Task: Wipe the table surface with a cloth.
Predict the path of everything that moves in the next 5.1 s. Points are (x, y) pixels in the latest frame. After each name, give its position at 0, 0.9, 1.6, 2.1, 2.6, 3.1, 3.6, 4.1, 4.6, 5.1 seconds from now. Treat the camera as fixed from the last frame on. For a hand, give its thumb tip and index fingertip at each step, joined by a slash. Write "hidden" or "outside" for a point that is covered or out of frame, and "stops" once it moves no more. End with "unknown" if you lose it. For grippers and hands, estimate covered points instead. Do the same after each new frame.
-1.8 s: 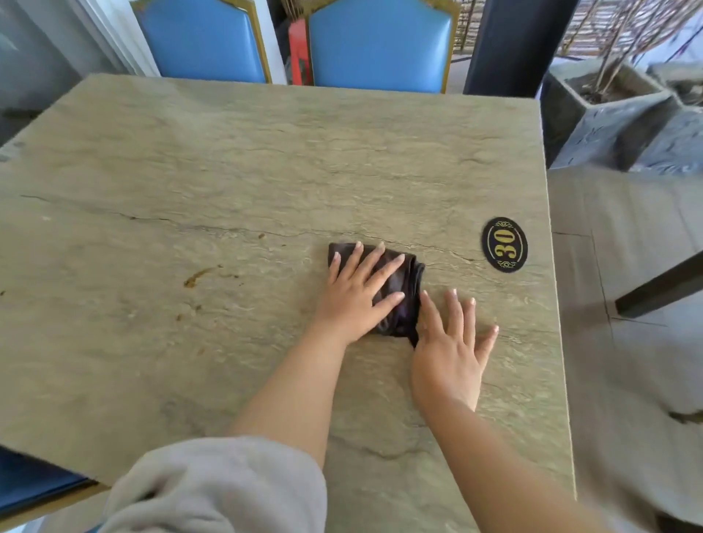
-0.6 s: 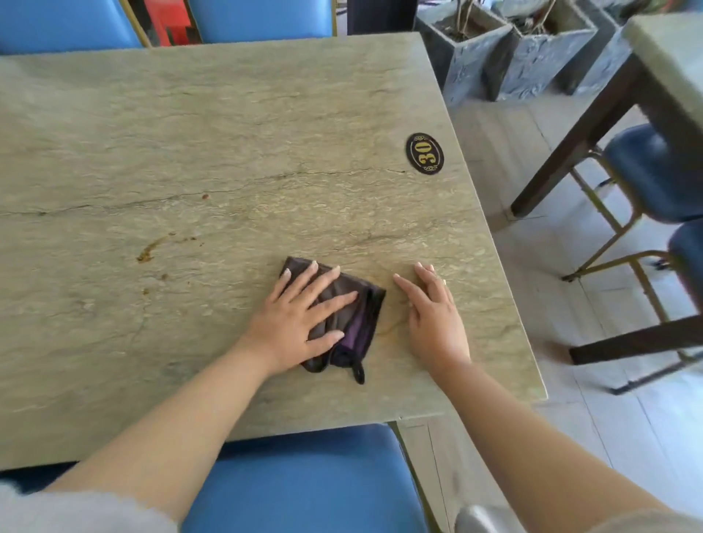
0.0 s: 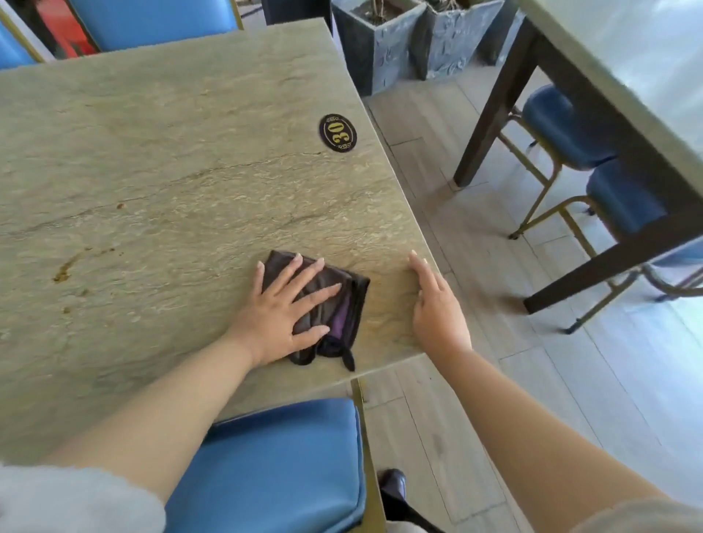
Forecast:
dark purple cleaning cloth: (314, 308) (270, 347) (163, 282) (207, 238) (158, 220) (115, 165) (108, 225) (118, 248) (53, 229) outside
left hand: (325, 324)/(336, 284) (280, 374)/(286, 325) (165, 292)/(167, 258) (26, 293)/(4, 270) (16, 260)/(25, 254) (42, 232)/(44, 208) (29, 230)/(33, 208) outside outside outside
right hand: (429, 293)/(413, 251) (355, 304)/(357, 269) (189, 282)/(191, 243) (196, 243)/(201, 214) (142, 229)/(153, 196) (93, 174)/(92, 149) (104, 232)/(85, 207) (105, 253)/(107, 223) (30, 242)/(37, 207) outside

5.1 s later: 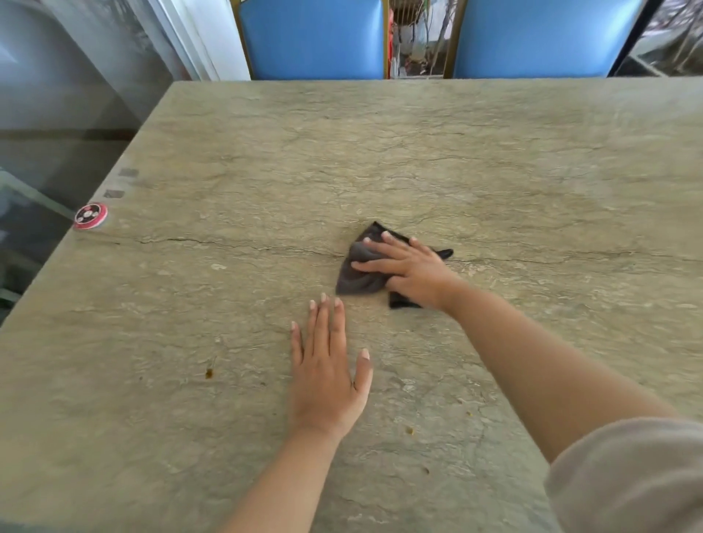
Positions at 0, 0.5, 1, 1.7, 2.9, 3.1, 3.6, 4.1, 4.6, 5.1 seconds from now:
dark purple cleaning cloth: (384, 267) (381, 307) (330, 312) (239, 260) (242, 252) (169, 256) (108, 258) (48, 319) outside (10, 473)
left hand: (360, 348)/(334, 303) (353, 347)/(327, 299) (204, 322)/(211, 301) (205, 322)/(190, 290) (267, 252)/(262, 231) (189, 253)/(183, 240) (116, 266)/(131, 243) (79, 330)/(73, 311) (27, 402)/(21, 385) outside/(3, 395)
right hand: (387, 278)/(354, 257) (372, 321)/(342, 293) (296, 316)/(303, 282) (222, 274)/(215, 247) (312, 276)/(309, 248) (301, 276)/(306, 247) (179, 280)/(193, 248) (123, 338)/(125, 301) (96, 386)/(96, 347) (27, 420)/(48, 378)

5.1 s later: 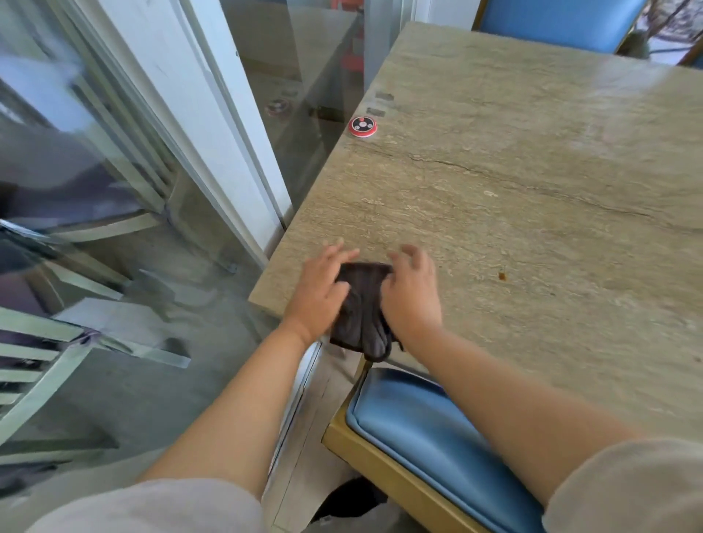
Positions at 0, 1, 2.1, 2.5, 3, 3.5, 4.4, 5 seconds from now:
dark purple cleaning cloth: (364, 309) (597, 294) (516, 306) (469, 342) (579, 366) (677, 350) outside outside
left hand: (343, 282)/(356, 249) (449, 261)/(449, 239) (448, 262)/(446, 234) (434, 256)/(449, 239) (573, 289)/(584, 278) (584, 300)/(583, 277) (680, 336)/(684, 301) (679, 333)/(684, 302)
right hand: (390, 271)/(393, 245) (547, 280)/(572, 256) (495, 331)/(487, 291) (453, 386)/(438, 338) (546, 388)/(540, 342) (649, 343)/(651, 310) outside outside

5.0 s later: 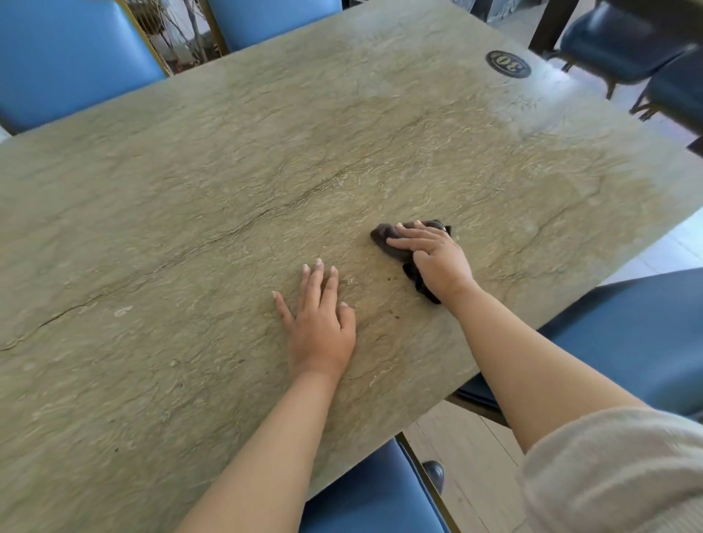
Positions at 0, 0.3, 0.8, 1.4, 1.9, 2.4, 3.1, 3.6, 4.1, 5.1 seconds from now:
dark purple cleaning cloth: (417, 254) (411, 354) (423, 320) (440, 336) (503, 270) (444, 344) (419, 307) (394, 282) (337, 397) (384, 386)
left hand: (340, 303)/(331, 267) (332, 305)/(332, 270) (322, 321)/(328, 289) (333, 319)/(338, 287) (386, 305)/(363, 265) (371, 302)/(366, 264) (357, 300)/(357, 263) (429, 285)/(421, 249) (362, 418)/(369, 370) (405, 419)/(425, 374)
right hand: (420, 252)/(390, 240) (419, 354)/(382, 355) (416, 320)/(392, 282) (405, 334)/(411, 294) (472, 260)/(496, 236) (407, 345)/(430, 302) (401, 312)/(395, 271) (485, 294)/(479, 258) (384, 315)/(368, 282) (467, 316)/(449, 292)

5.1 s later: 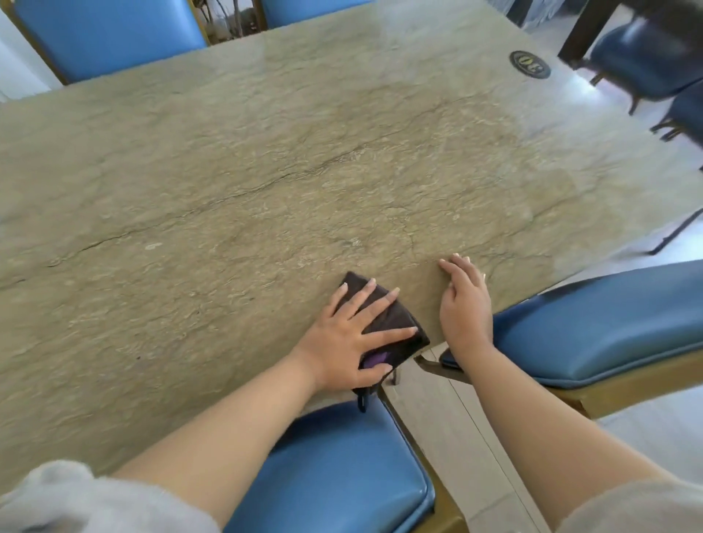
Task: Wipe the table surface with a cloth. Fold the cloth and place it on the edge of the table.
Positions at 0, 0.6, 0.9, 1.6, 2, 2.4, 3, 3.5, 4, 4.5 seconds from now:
dark purple cleaning cloth: (373, 333) (396, 299) (392, 333) (422, 360) (629, 366) outside outside (701, 146) (630, 153) (641, 146)
left hand: (388, 363)/(411, 327) (433, 335)/(433, 276) (400, 365)/(430, 332) (435, 331)/(463, 344) (632, 298)/(639, 320) outside outside (656, 145)/(658, 128) (606, 161)/(599, 148) (619, 163)/(607, 171)
right hand: (455, 283)/(442, 262) (465, 285)/(449, 258) (456, 302)/(442, 273) (530, 386)/(477, 322) outside/(676, 350) outside outside outside (662, 140)/(645, 131) (660, 111)/(656, 105)

